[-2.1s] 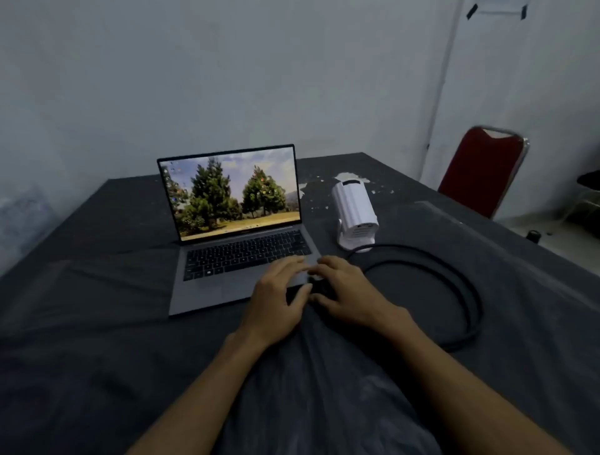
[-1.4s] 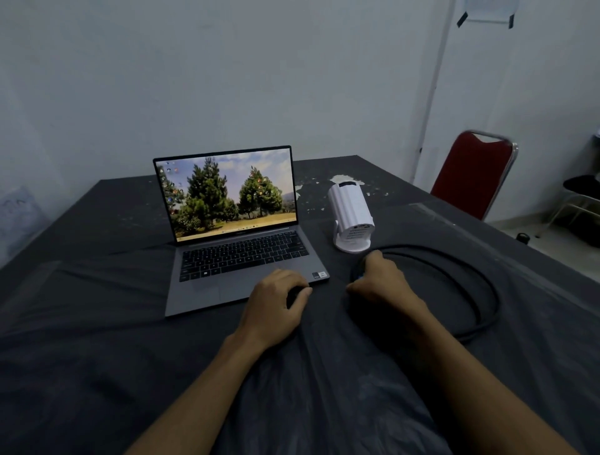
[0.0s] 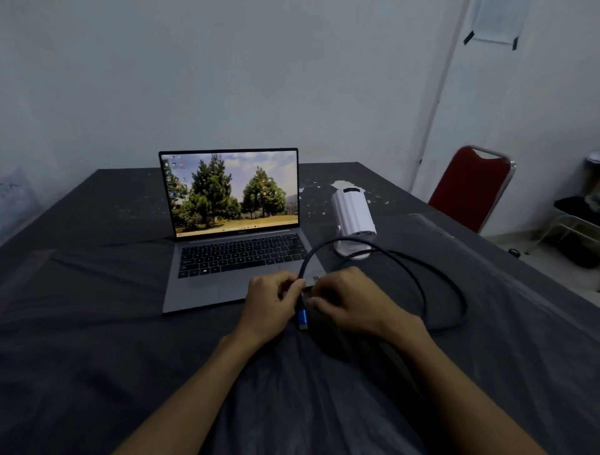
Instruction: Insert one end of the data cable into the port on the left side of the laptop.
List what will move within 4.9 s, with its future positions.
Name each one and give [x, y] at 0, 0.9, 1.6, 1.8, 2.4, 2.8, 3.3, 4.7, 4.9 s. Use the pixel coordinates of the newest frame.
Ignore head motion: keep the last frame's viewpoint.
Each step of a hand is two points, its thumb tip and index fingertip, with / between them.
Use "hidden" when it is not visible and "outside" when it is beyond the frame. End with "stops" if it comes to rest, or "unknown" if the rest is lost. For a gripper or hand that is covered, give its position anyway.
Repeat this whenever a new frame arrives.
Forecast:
black data cable with blue connectors: [403, 263] [408, 261] [371, 200] [297, 176] [69, 148] [52, 173] [52, 223] [79, 237] [79, 238]
left hand: [301, 279]/[301, 292] [302, 280]/[301, 295] [266, 255]/[269, 272] [206, 229]/[213, 247] [37, 264]/[53, 276] [85, 266]/[93, 279] [84, 268]/[92, 280] [177, 267]/[163, 283] [177, 266]/[162, 284]
right hand: [310, 295]/[317, 302] [430, 298]/[446, 302] unknown

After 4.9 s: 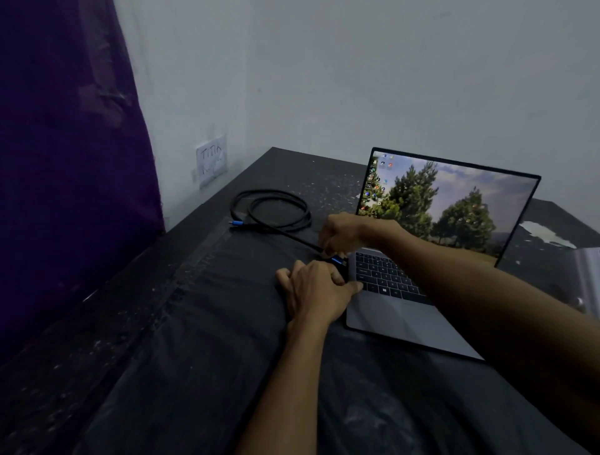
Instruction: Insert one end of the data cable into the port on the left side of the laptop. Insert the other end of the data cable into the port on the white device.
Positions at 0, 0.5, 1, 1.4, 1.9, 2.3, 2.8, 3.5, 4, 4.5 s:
black data cable with blue connectors: [271, 212] [272, 213] [272, 213] [273, 213] [274, 214] [274, 214] [274, 214] [273, 200] [298, 148] [328, 132]
left hand: [361, 276]/[340, 288] [360, 276]/[340, 286] [357, 276]/[336, 289] [360, 277]/[336, 290] [355, 268]/[336, 285] [338, 270]/[329, 260] [341, 279]/[340, 257] [306, 233]/[299, 226] [298, 164]/[295, 171] [335, 146]/[347, 150]
right hand: [329, 251]/[337, 253] [330, 251]/[333, 254] [334, 256]/[329, 253] [334, 252]/[335, 251] [456, 259]/[464, 253] [499, 310]/[521, 307] [504, 311]/[516, 299] [491, 308]/[505, 303] [493, 308]/[502, 304] [497, 304]/[515, 288]

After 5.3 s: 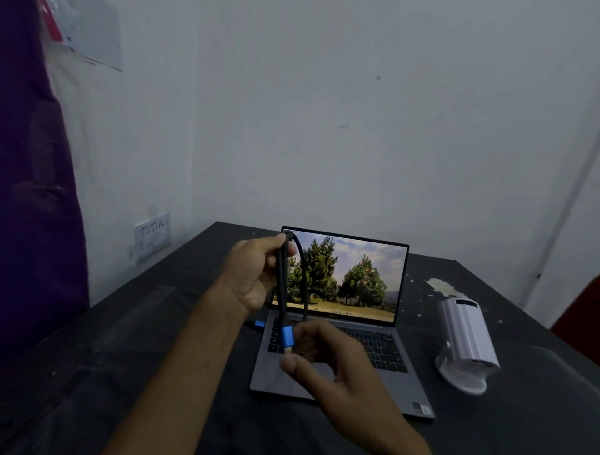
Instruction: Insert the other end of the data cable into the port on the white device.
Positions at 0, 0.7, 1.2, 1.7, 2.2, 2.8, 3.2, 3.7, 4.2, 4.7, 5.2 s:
black data cable with blue connectors: [285, 263] [300, 298] [289, 296] [335, 255] [359, 220] [402, 235] [434, 263] [461, 285] [516, 357] [548, 392] [549, 394]
left hand: [285, 237]/[297, 249] [309, 260]/[311, 266] [287, 228]/[299, 219] [314, 227]/[325, 223] [306, 270]/[303, 284] [238, 253]/[243, 269] [307, 270]/[310, 281] [365, 310]/[378, 316] [441, 393]/[456, 402] [484, 417]/[494, 424] [489, 344]/[452, 346]
right hand: [282, 354]/[285, 342] [336, 306]/[320, 305] [349, 311]/[345, 270] [315, 300]/[300, 318] [373, 249]/[353, 266] [407, 239]/[405, 232] [450, 262]/[431, 269] [548, 341]/[528, 326] [523, 409]/[543, 391] [502, 404]/[499, 418] [510, 400]/[504, 407]

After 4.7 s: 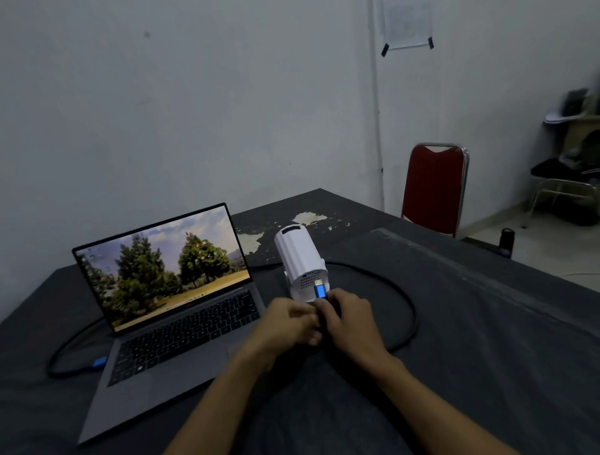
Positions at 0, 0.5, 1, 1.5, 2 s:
left hand: [313, 318]/[322, 318] [309, 255]/[296, 270] [310, 261]/[298, 270] [310, 263]/[297, 270] [305, 264]/[293, 272]
right hand: [320, 299]/[322, 312] [327, 293]/[329, 300] [324, 292]/[331, 306] stops

